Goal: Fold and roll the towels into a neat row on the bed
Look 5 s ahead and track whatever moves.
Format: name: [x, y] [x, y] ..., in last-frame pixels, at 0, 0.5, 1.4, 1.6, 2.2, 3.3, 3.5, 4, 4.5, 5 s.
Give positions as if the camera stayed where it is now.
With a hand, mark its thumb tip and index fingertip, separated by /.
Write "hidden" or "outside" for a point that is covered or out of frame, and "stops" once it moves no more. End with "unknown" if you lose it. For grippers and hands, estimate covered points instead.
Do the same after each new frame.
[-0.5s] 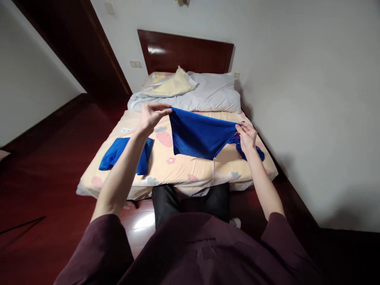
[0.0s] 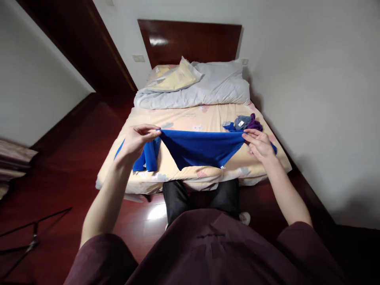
blue towel: [201, 148] [195, 148] [196, 157] [196, 157] [196, 159] [196, 161] [196, 160] [196, 161] [196, 162] [195, 155]
left hand: [162, 132]/[159, 128] [169, 122]/[165, 122] [179, 173]/[176, 173] [180, 176]/[176, 176] [181, 171]/[177, 172] [180, 144]/[181, 143] [180, 142]/[181, 141] [180, 142]/[181, 141] [181, 143]/[179, 142] [189, 142]/[187, 138]
right hand: [242, 135]/[245, 131] [218, 125]/[221, 122] [215, 172]/[217, 171] [214, 172]/[218, 172] [214, 168]/[218, 168] [212, 144]/[209, 142] [213, 142]/[210, 140] [210, 141]/[208, 139] [209, 141]/[209, 140] [198, 145]/[197, 139]

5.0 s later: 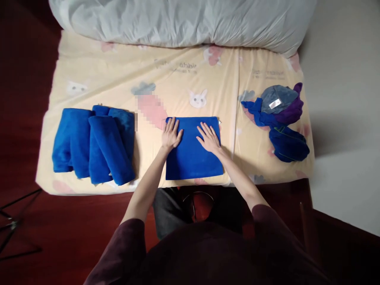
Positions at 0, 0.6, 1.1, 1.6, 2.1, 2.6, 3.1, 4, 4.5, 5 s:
left hand: [184, 130]/[180, 120] [183, 164]/[176, 152] [177, 202]/[177, 193] [172, 188]/[167, 177] [171, 177]/[169, 175] [171, 176]/[168, 180] [173, 179]/[169, 171] [169, 170]/[168, 168] [169, 175]/[169, 173] [169, 173]/[168, 171]
right hand: [198, 135]/[197, 124] [207, 157]/[207, 146] [226, 201]/[224, 190] [223, 189]/[223, 180] [220, 178]/[220, 167] [220, 180]/[220, 169] [222, 172]/[218, 169] [220, 166]/[224, 172] [219, 173]/[222, 174] [220, 170]/[221, 170]

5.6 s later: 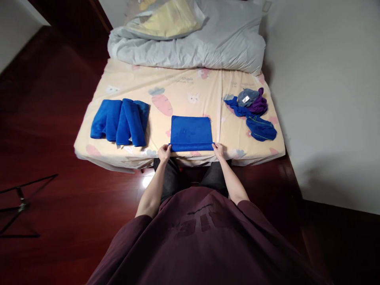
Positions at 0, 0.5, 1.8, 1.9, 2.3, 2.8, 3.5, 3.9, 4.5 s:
left hand: [170, 145]/[170, 146] [170, 145]/[170, 146] [176, 152]/[178, 146] [176, 153]/[178, 146] [176, 152]/[179, 145] [170, 153]/[175, 148] [172, 150]/[171, 149] [170, 148]/[170, 148] [171, 147]/[171, 149]
right hand: [212, 143]/[213, 146] [212, 144]/[211, 146] [209, 149]/[206, 144] [208, 150]/[207, 144] [208, 152]/[206, 143] [214, 152]/[208, 146] [212, 150]/[210, 147] stops

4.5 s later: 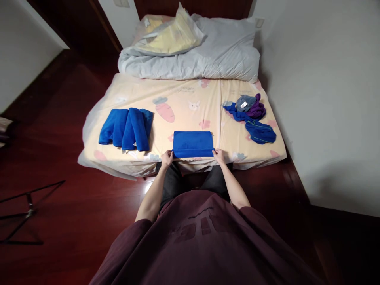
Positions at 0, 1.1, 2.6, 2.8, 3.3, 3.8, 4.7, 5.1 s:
left hand: [173, 151]/[173, 153] [173, 152]/[173, 153] [175, 159]/[179, 149] [175, 158]/[180, 149] [175, 157]/[180, 149] [175, 155]/[178, 149] [174, 150]/[173, 150] [173, 149]/[174, 150]
right hand: [213, 151]/[212, 152] [213, 151]/[212, 152] [210, 158]/[207, 150] [209, 158]/[206, 150] [213, 156]/[207, 150] [212, 153]/[209, 148] [212, 148]/[212, 151] [212, 147]/[211, 151]

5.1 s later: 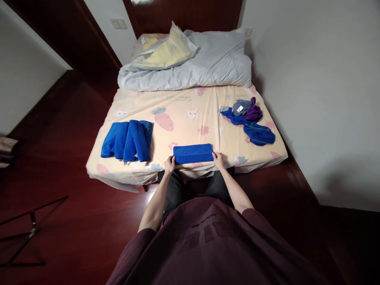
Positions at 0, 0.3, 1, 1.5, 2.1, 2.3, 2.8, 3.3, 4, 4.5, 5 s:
left hand: [174, 157]/[175, 158] [173, 159]/[173, 160] [173, 160]/[173, 159] [181, 166]/[181, 156] [174, 164]/[178, 157] [173, 162]/[175, 157] [172, 157]/[172, 157] stops
right hand: [212, 152]/[211, 156] [213, 152]/[212, 156] [214, 153]/[212, 153] [210, 163]/[206, 154] [214, 158]/[208, 153] [213, 158]/[210, 154] [212, 154]/[212, 157] stops

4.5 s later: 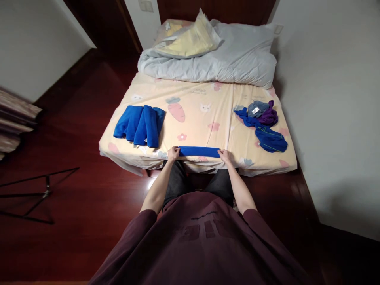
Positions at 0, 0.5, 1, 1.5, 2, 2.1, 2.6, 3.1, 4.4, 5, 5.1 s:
blue towel: [199, 152] [199, 151] [200, 151] [201, 149] [202, 144] [202, 142] [190, 136] [181, 131] [164, 117] [155, 113] [154, 115]
left hand: [180, 148]/[179, 148] [178, 150]/[177, 150] [191, 159]/[192, 160] [187, 145]/[184, 149] [188, 136]/[186, 133] [191, 134]/[189, 130] [188, 135]/[186, 125] [185, 148]/[181, 142] [169, 128]/[161, 119] [162, 130]/[160, 128] [162, 133]/[161, 132]
right hand: [218, 151]/[219, 154] [219, 152]/[221, 155] [219, 149]/[221, 156] [219, 152]/[222, 158] [215, 146]/[221, 139] [211, 144]/[216, 133] [191, 136]/[191, 130] [177, 128]/[179, 121] [156, 109]/[160, 108] [143, 103]/[150, 103] [142, 104]/[148, 103]

